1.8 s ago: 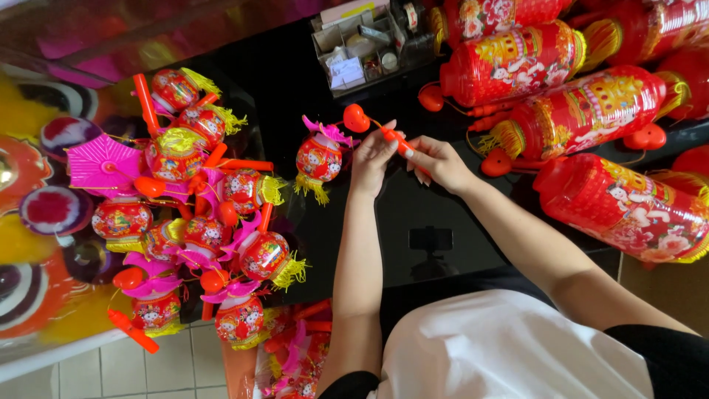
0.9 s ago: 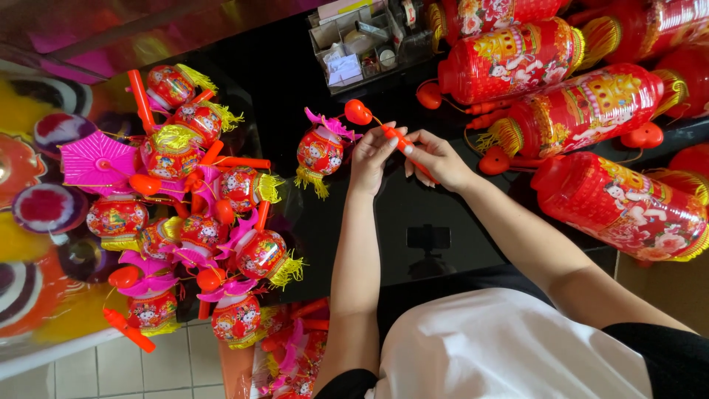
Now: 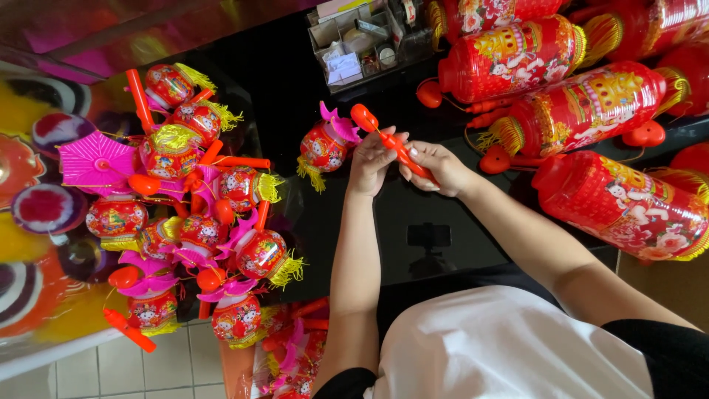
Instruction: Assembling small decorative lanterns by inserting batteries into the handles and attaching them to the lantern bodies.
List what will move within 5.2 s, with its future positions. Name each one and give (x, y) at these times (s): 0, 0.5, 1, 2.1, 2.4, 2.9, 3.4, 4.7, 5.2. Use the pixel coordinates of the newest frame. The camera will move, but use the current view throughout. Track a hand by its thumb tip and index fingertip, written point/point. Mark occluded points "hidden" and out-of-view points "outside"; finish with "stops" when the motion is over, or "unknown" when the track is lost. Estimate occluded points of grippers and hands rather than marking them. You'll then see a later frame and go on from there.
small round red lantern with pink roof and yellow tassel: (323, 147) (349, 134) (372, 143) (394, 172) (385, 174) (376, 155) (384, 163) stops
red tubular lantern handle: (407, 157) (422, 141) (429, 149) (454, 118) (451, 120) (439, 140) (443, 135) (439, 152) (437, 151)
left hand: (396, 153)/(392, 129) (366, 172)/(379, 139) (393, 158)/(355, 119) (374, 163)/(385, 144) (364, 168)/(382, 143) (357, 166)/(370, 135) (364, 177)/(378, 137) (355, 174)/(383, 139) (350, 171)/(381, 138)
right hand: (410, 151)/(399, 158) (417, 141)/(409, 144) (437, 143)/(421, 161) (469, 115)/(444, 132) (464, 116)/(440, 134) (446, 124)/(420, 141) (453, 118)/(427, 133) (441, 132)/(426, 143) (440, 133)/(424, 144)

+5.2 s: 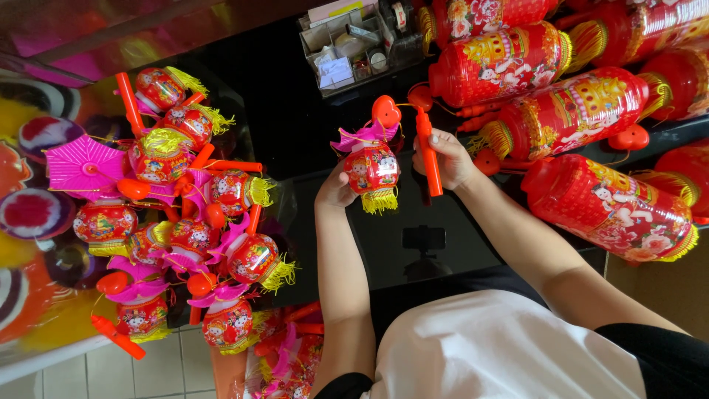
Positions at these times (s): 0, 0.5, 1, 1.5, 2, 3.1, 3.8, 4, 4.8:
small round red lantern with pink roof and yellow tassel: (371, 168) (371, 169) (372, 168) (374, 164) (375, 169) (378, 168) (378, 163) (383, 154) (418, 238)
red tubular lantern handle: (428, 154) (427, 155) (428, 154) (421, 151) (413, 159) (427, 148) (417, 145) (412, 143) (451, 215)
left hand: (341, 174)/(372, 141) (339, 173)/(372, 143) (340, 173)/(373, 143) (344, 168)/(376, 140) (353, 171)/(379, 146) (352, 173)/(377, 147) (358, 168)/(378, 141) (385, 176)/(375, 134) (404, 251)/(408, 253)
right hand: (431, 136)/(415, 147) (430, 136)/(414, 147) (429, 135)/(414, 147) (423, 134)/(410, 141) (414, 144)/(409, 149) (423, 125)/(415, 147) (415, 131)/(403, 135) (408, 139)/(402, 135) (469, 246)/(450, 235)

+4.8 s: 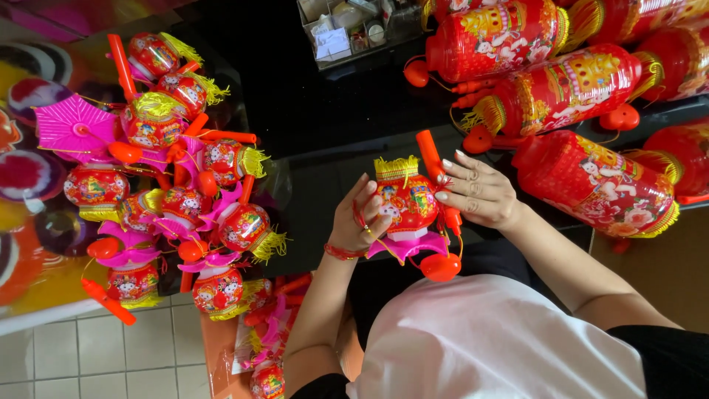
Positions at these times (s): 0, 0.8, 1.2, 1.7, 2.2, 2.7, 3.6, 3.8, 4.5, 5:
small round red lantern with pink roof and yellow tassel: (405, 204) (355, 174) (311, 154) stops
red tubular lantern handle: (439, 181) (437, 156) (433, 148) (417, 145) (401, 132) (411, 129) (409, 126) (406, 133) (417, 129) (411, 128)
left hand: (393, 219)/(395, 219) (365, 173)/(342, 177) (442, 188)/(426, 172) (394, 117)/(396, 109) (374, 114)/(376, 105) (380, 117)/(388, 105) (381, 109)/(386, 107) (379, 107)/(386, 110) (386, 111)/(403, 102) (384, 109)/(398, 107)
right hand: (455, 211)/(437, 201) (432, 136)/(420, 150) (427, 130)/(420, 147) (420, 135)/(414, 153) (418, 139)/(418, 142) (418, 141)/(428, 128) (422, 140)/(431, 131) (417, 149)/(423, 137) (418, 139)/(425, 123) (419, 137)/(422, 124)

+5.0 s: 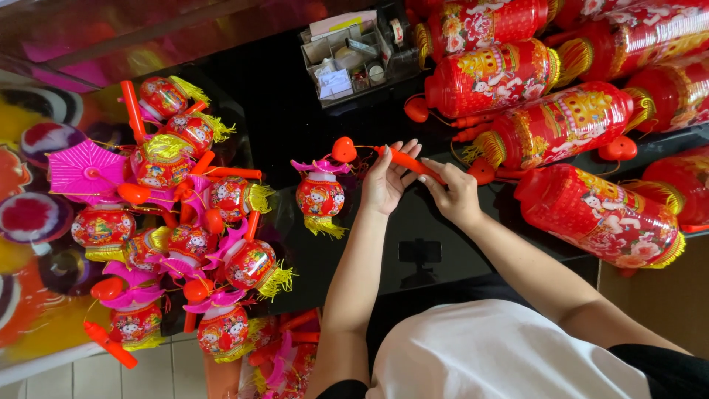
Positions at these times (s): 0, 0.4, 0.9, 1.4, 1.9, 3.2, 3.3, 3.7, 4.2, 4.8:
red tubular lantern handle: (413, 165) (412, 164) (413, 166) (407, 175) (382, 186) (406, 147) (403, 149) (418, 148) (399, 169) (406, 166)
blue and white battery: hidden hidden hidden hidden (381, 164) hidden hidden (399, 148) stops
left hand: (386, 148)/(400, 145) (388, 146)/(401, 145) (382, 146)/(397, 145) (375, 144)/(389, 147) (372, 146)/(384, 150) (359, 148)/(374, 143) (358, 148)/(374, 146) (373, 145)/(382, 144) (367, 142)/(385, 139) (378, 144)/(388, 139)
right hand: (421, 175)/(424, 162) (427, 169)/(429, 165) (422, 176)/(428, 162) (414, 186)/(415, 179) (377, 188)/(383, 186) (402, 162)/(407, 149) (401, 163)/(405, 143) (408, 148)/(407, 132) (403, 178)/(405, 176) (407, 171)/(412, 162)

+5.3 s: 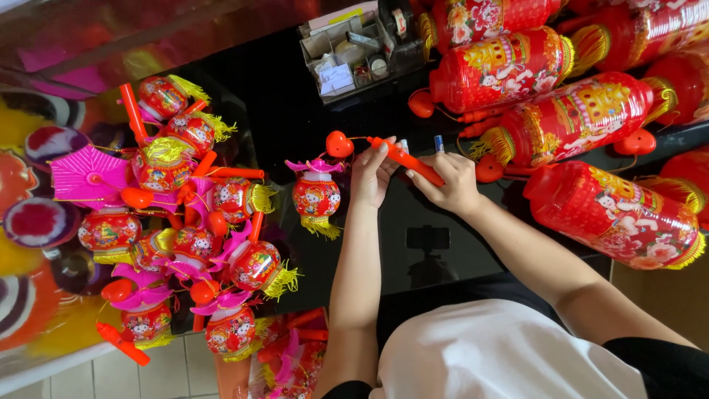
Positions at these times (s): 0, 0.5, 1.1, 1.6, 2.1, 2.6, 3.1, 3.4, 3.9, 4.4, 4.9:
right hand: (412, 172)/(421, 166) (409, 169)/(418, 163) (412, 168)/(416, 155) (412, 167)/(417, 154) (409, 172)/(415, 154) (409, 170)/(416, 151) (409, 173)/(417, 156) (410, 168)/(413, 157) (410, 168)/(413, 158) (411, 169)/(416, 161) (412, 166)/(411, 166)

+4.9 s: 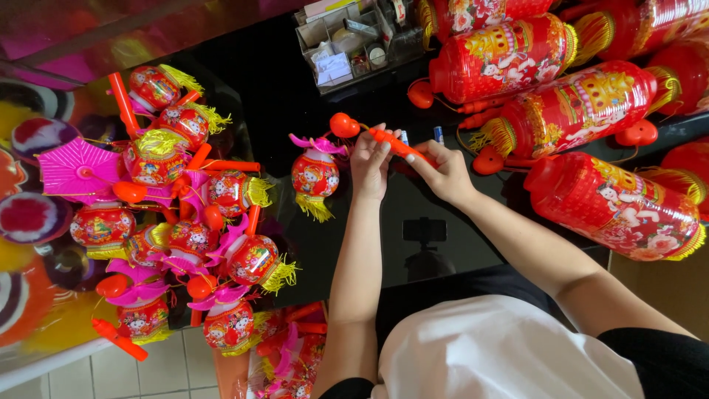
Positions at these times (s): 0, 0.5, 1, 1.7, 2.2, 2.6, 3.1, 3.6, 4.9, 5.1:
small round red lantern with pink roof and yellow tassel: (315, 174) (312, 179) (374, 147) (371, 140) (381, 150) (381, 149) (377, 149) stops
red tubular lantern handle: (404, 151) (408, 147) (470, 95) (417, 123) (425, 131) (427, 127) (427, 137) (422, 146) (423, 134) (421, 132)
left hand: (389, 141)/(382, 126) (387, 161)/(388, 123) (358, 156)/(362, 125) (354, 154)/(366, 128) (367, 172)/(371, 133) (368, 173)/(371, 135) (365, 164)/(368, 132) (359, 163)/(368, 129) stops
right hand: (412, 156)/(411, 156) (409, 159)/(412, 147) (482, 123)/(468, 105) (430, 130)/(413, 134) (431, 139)/(411, 134) (435, 133)/(416, 133) (436, 144)/(416, 147) (429, 157)/(411, 159) (427, 143)/(417, 144) (423, 142)/(410, 142)

